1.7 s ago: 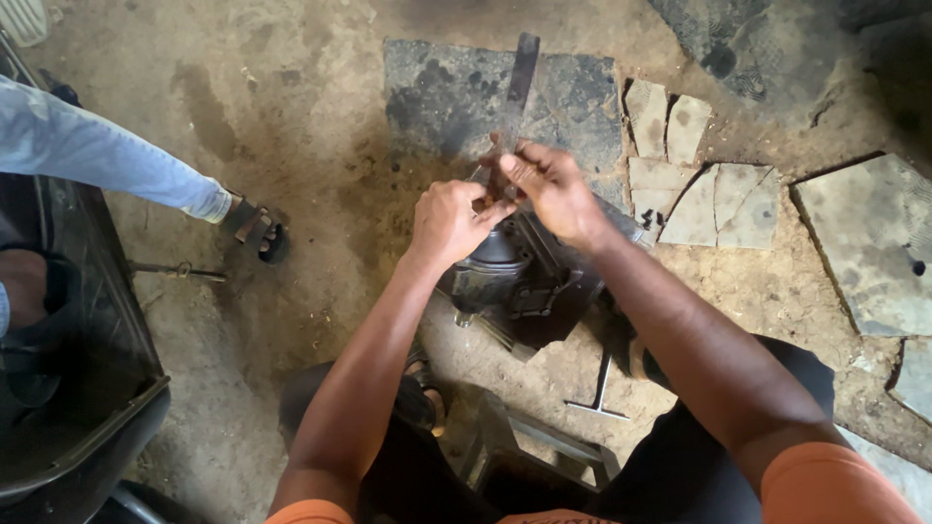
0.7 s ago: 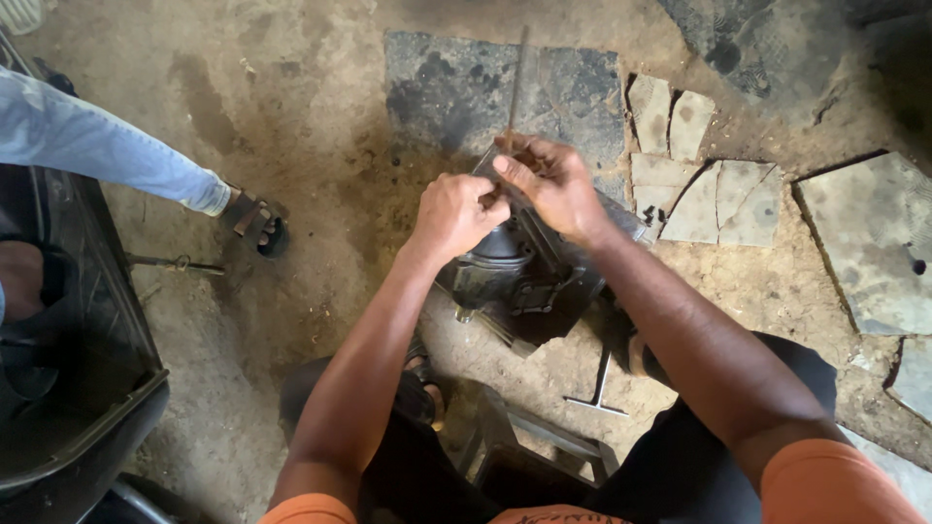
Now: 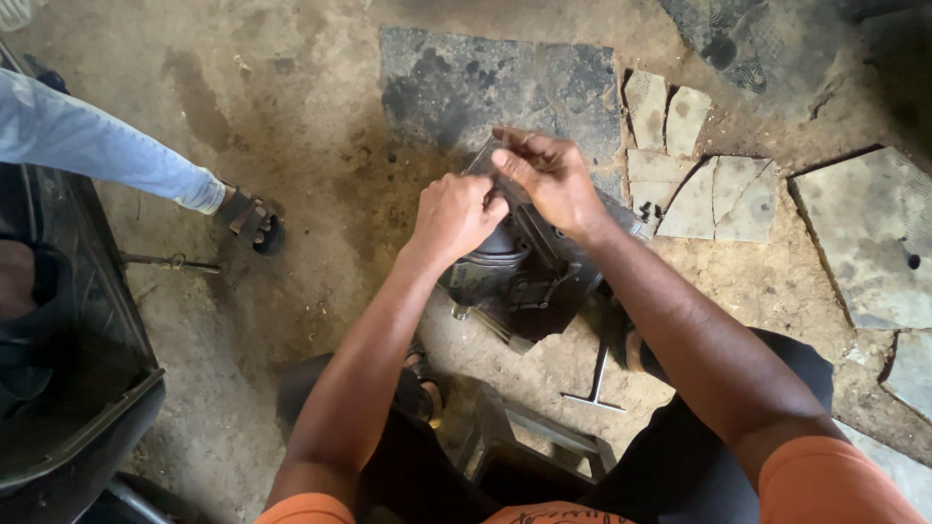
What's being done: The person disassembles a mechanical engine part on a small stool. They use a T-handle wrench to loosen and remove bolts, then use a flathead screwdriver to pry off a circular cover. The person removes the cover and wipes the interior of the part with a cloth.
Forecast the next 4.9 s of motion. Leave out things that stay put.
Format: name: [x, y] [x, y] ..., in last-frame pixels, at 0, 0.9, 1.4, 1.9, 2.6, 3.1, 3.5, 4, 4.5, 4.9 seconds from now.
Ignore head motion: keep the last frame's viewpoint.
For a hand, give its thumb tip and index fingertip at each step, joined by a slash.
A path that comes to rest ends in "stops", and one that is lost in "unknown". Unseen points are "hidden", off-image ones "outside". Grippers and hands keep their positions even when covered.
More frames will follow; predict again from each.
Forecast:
flat metal blade with yellow paint: hidden [523, 111] [507, 112] [530, 117] [538, 121] [541, 121] [531, 120] [537, 121] [530, 123] [522, 118]
left hand: [501, 196]/[484, 204] [506, 196]/[495, 204] [497, 193]/[488, 200] [513, 211]/[478, 207] [447, 192]/[421, 214] [451, 231]/[457, 194] [493, 257]/[449, 157] [456, 179]/[446, 197] [420, 153]/[414, 188] [449, 182]/[429, 199]
right hand: [500, 157]/[497, 155] [508, 153]/[519, 167] [507, 164]/[505, 151] [507, 165]/[515, 168] [510, 167]/[506, 156] [512, 166]/[515, 161] [507, 166]/[504, 156] [507, 169]/[503, 157] [506, 171]/[501, 159] [501, 171]/[494, 161]

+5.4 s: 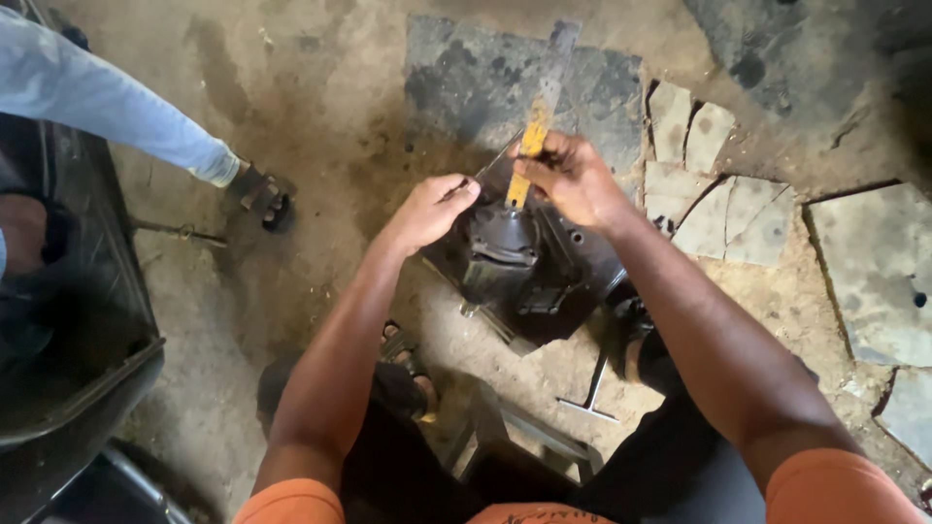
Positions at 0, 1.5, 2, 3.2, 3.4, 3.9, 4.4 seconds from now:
flat metal blade with yellow paint: [542, 114] [546, 112] [546, 113] [547, 115] [548, 116] [542, 115] [521, 114]
left hand: [476, 190]/[473, 199] [477, 202]/[462, 200] [463, 186]/[459, 190] [474, 193]/[471, 197] [475, 196]/[473, 195] [476, 196]/[475, 193] [461, 171]/[440, 199]

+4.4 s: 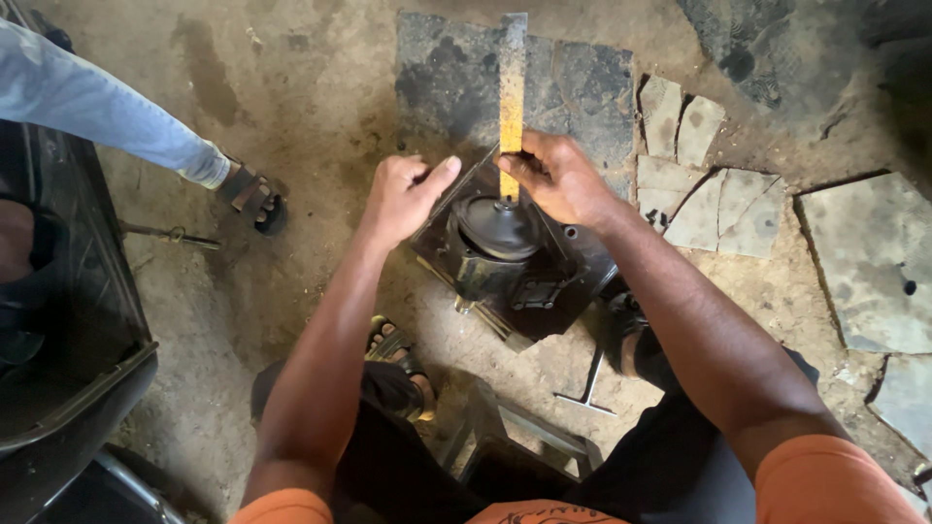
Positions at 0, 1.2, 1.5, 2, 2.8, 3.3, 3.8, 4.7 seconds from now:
flat metal blade with yellow paint: [511, 106] [486, 113] stops
left hand: [452, 165]/[431, 194] [483, 181]/[494, 187] [465, 172]/[450, 189] [466, 179]/[459, 179] [468, 192]/[463, 182] [484, 219]/[444, 234] [475, 194]/[468, 175] [464, 186]/[458, 175]

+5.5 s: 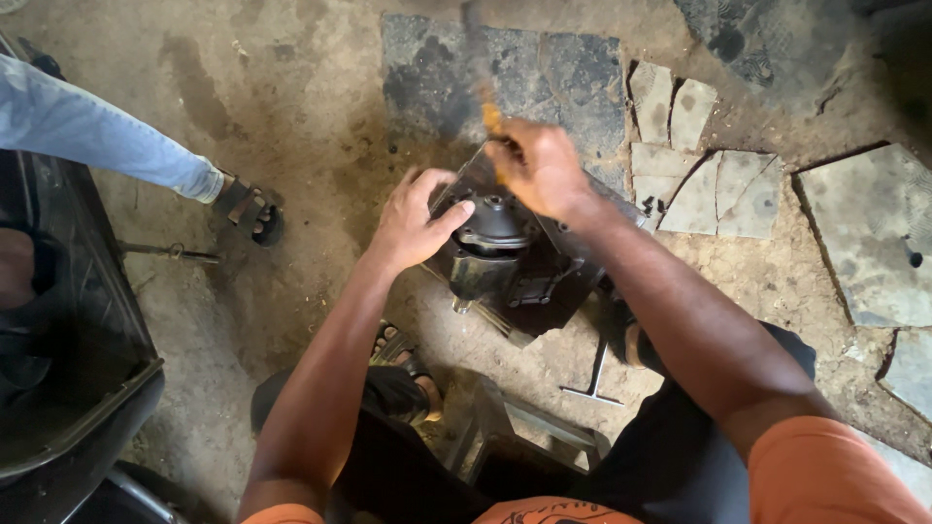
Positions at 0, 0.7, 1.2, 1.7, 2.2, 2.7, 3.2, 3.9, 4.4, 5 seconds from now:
left hand: [469, 208]/[450, 177] [497, 260]/[479, 173] [488, 267]/[473, 183] [465, 235]/[451, 210] [495, 275]/[494, 262] [444, 196]/[439, 201] [472, 230]/[443, 250] [460, 217]/[442, 226] [450, 190]/[441, 191] [441, 202]/[439, 196]
right hand: [492, 150]/[498, 149] [560, 218]/[561, 222] [563, 224]/[570, 217] [512, 207]/[495, 198] [516, 206]/[493, 206] [516, 207]/[493, 205] [516, 205]/[489, 201] stops

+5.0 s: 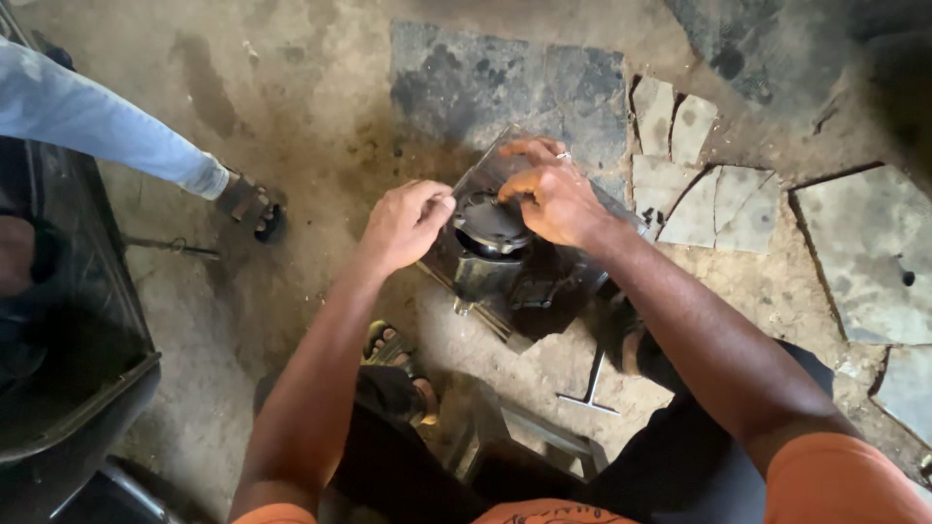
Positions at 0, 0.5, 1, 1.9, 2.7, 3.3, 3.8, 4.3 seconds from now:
left hand: [452, 199]/[449, 193] [469, 251]/[465, 266] [473, 254]/[470, 222] [479, 241]/[483, 217] [482, 242]/[483, 222] [479, 236]/[481, 217] [465, 239]/[475, 218] [427, 178]/[432, 178]
right hand: [530, 202]/[502, 196] [533, 204]/[504, 200] [529, 202]/[501, 195] [525, 206]/[500, 194] [586, 189]/[579, 178] [497, 243]/[506, 200] [491, 261]/[505, 192] [554, 184]/[560, 177]

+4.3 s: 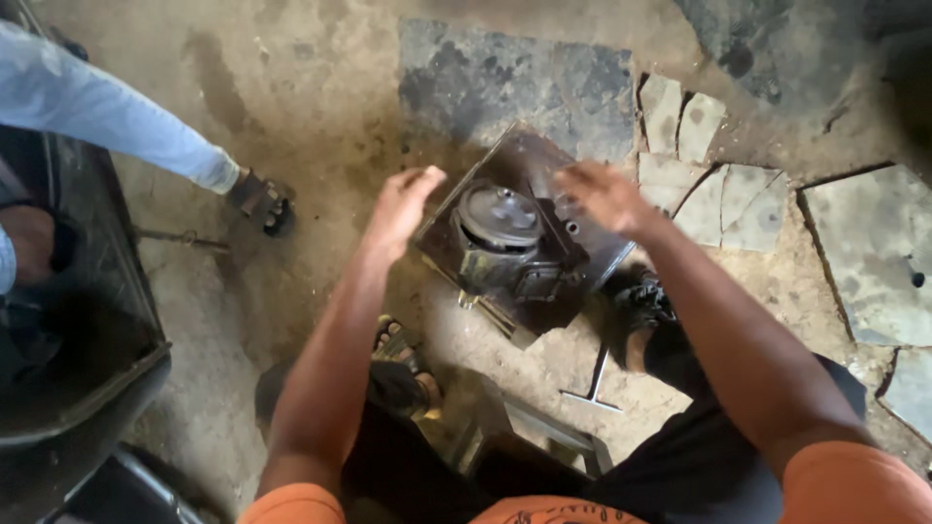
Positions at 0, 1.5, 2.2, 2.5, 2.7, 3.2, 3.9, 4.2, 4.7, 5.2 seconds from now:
left hand: [434, 176]/[439, 177] [473, 187]/[489, 195] [475, 177]/[485, 199] [474, 171]/[483, 180] [468, 162]/[484, 177] [468, 169]/[483, 178] [494, 243]/[493, 209] [497, 238]/[495, 208] [499, 243]/[495, 202] [488, 247]/[485, 212]
right hand: [561, 182]/[566, 176] [505, 269]/[518, 197] [507, 262]/[525, 197] [507, 262]/[522, 197] [509, 258]/[524, 195] [505, 253]/[521, 191] [539, 186]/[530, 186] [541, 177]/[521, 196] [521, 214]/[528, 160] [530, 400]/[500, 392]

